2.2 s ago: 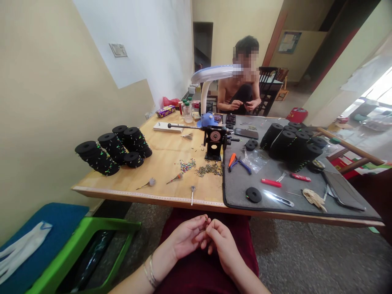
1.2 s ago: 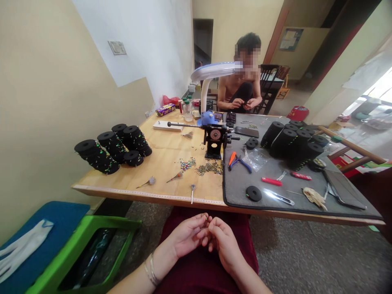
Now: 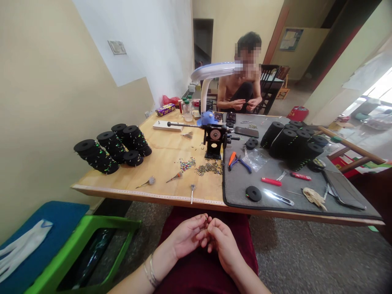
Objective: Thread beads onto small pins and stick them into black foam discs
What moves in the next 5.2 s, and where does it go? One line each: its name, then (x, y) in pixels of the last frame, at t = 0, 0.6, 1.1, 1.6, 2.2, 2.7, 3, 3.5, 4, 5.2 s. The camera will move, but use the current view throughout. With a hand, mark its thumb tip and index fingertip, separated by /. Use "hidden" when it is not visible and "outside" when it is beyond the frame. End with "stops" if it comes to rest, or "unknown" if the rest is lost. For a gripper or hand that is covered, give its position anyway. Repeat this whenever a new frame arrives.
thin wire pin with tiny beads: (207, 219) (208, 219) (206, 226) (202, 233) (202, 233) (202, 232) (202, 232) (202, 232) (202, 231) (190, 212)
left hand: (207, 216)/(210, 221) (208, 217)/(211, 220) (204, 220)/(204, 218) (201, 228)/(200, 228) (202, 228)/(201, 229) (202, 229)/(201, 230) (202, 228)/(201, 229) (202, 229)/(202, 230) (202, 230)/(201, 231) (196, 216)/(189, 216)
right hand: (207, 224)/(211, 232) (208, 225)/(212, 232) (207, 226)/(212, 233) (203, 235)/(206, 239) (203, 235)/(205, 239) (203, 234)/(205, 239) (202, 234)/(205, 239) (201, 232)/(205, 239) (201, 228)/(203, 237) (223, 225)/(219, 232)

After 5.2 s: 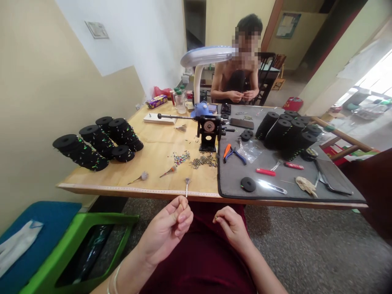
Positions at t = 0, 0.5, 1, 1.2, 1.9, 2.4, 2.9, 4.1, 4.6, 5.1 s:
pin bundle with grey head and white stem: (187, 185) (187, 185) (187, 185) (187, 185) (187, 185) (190, 182) (197, 223) (197, 223) (195, 220) (194, 219)
thin wire pin with tiny beads: (183, 206) (190, 203) (189, 199) (201, 206) hidden hidden (201, 220) (204, 222) stops
left hand: (189, 210)/(182, 210) (199, 210)/(192, 209) (199, 200)/(194, 203) (206, 205)/(201, 212) (192, 203)/(192, 209) (189, 186)/(189, 178) (202, 220)/(197, 223) (203, 220)/(199, 224) (201, 218)/(198, 221) (199, 219)/(199, 221)
right hand: (218, 216)/(214, 223) (221, 215)/(217, 218) (228, 215)/(224, 204) (227, 216)/(223, 202) (203, 223)/(203, 230) (211, 209)/(214, 216) (201, 215)/(205, 222) (203, 216)/(206, 224) (201, 221)/(204, 230) (202, 220)/(206, 228)

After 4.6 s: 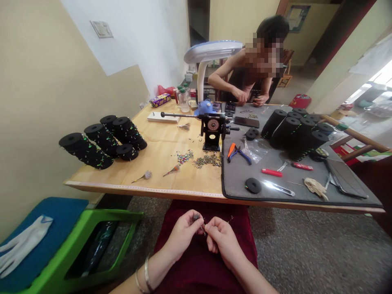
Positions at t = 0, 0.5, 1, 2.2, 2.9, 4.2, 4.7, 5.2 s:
pin bundle with grey head and white stem: (198, 220) (198, 220) (201, 223) (202, 223) (189, 209) (196, 217) (203, 224) (204, 225)
thin wire pin with tiny beads: (205, 228) (206, 226) (207, 222) (208, 222) (214, 224) (207, 221) (210, 217) (207, 220)
left hand: (205, 219)/(202, 222) (203, 220)/(202, 222) (204, 223)/(205, 227) (209, 223)/(207, 229) (197, 209)/(197, 211) (205, 220)/(206, 218) (207, 221)/(202, 220) (210, 222)/(202, 225)
right hand: (205, 222)/(208, 231) (206, 221)/(209, 229) (207, 218)/(209, 225) (210, 217)/(213, 224) (212, 224)/(215, 227) (206, 220)/(209, 228) (211, 214)/(213, 222) (206, 217)/(208, 223)

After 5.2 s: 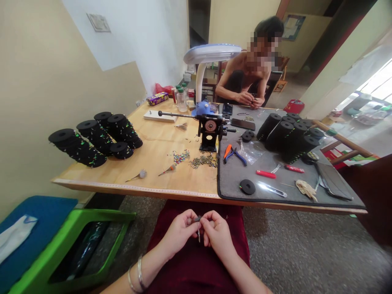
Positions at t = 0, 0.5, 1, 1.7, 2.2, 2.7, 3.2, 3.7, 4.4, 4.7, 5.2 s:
pin bundle with grey head and white stem: (198, 225) (200, 224) (199, 224) (200, 223) (196, 221) (196, 223) (194, 221) stops
right hand: (201, 216)/(203, 223) (202, 217)/(205, 222) (204, 215)/(206, 222) (203, 215)/(206, 221) (207, 213)/(210, 220) (204, 216)/(207, 223) (204, 222)/(207, 228) (204, 221)/(207, 229) (206, 224)/(205, 230) (203, 226)/(203, 233) (200, 226)/(202, 234)

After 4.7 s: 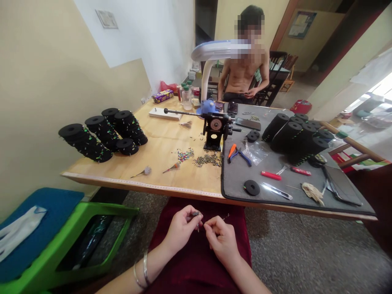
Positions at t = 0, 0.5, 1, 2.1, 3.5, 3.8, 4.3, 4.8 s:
pin bundle with grey head and white stem: (196, 217) (196, 217) (199, 218) (199, 220) (193, 212) (189, 210) (197, 212) (187, 176)
left hand: (204, 216)/(199, 219) (204, 216)/(200, 219) (204, 219)/(204, 222) (205, 222)/(205, 226) (207, 213)/(206, 218) (202, 210)/(200, 216) (202, 215)/(201, 220) (186, 179)/(189, 169)
right hand: (206, 225)/(206, 232) (204, 224)/(205, 233) (205, 218)/(206, 223) (208, 215)/(210, 221) (209, 217)/(210, 225) (209, 217)/(211, 224) (201, 220)/(199, 219) (209, 212)/(210, 219)

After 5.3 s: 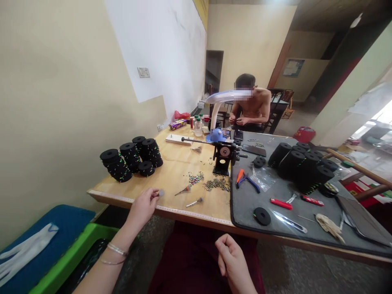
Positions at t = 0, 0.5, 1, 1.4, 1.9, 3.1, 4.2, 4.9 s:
pin bundle with fluffy pale head and thin dark stem: (159, 194) (206, 244) (209, 248) (204, 245) (200, 243) (203, 245) (201, 245) (205, 251)
thin wire pin with tiny beads: hidden (214, 247) (214, 247) (213, 247) (210, 256) (209, 258) (208, 257) (212, 250)
left hand: (157, 197)/(159, 193) (212, 252)/(210, 247) (216, 254)/(213, 255) (215, 252)/(211, 250) (211, 245)/(206, 250) (209, 250)/(205, 254) (208, 245)/(206, 249) (210, 252)/(209, 261)
right hand: (217, 239)/(218, 249) (215, 241)/(217, 251) (213, 242)/(216, 251) (213, 242)/(216, 250) (210, 249)/(213, 261) (208, 252)/(212, 264) (209, 252)/(212, 264) (213, 244)/(215, 254)

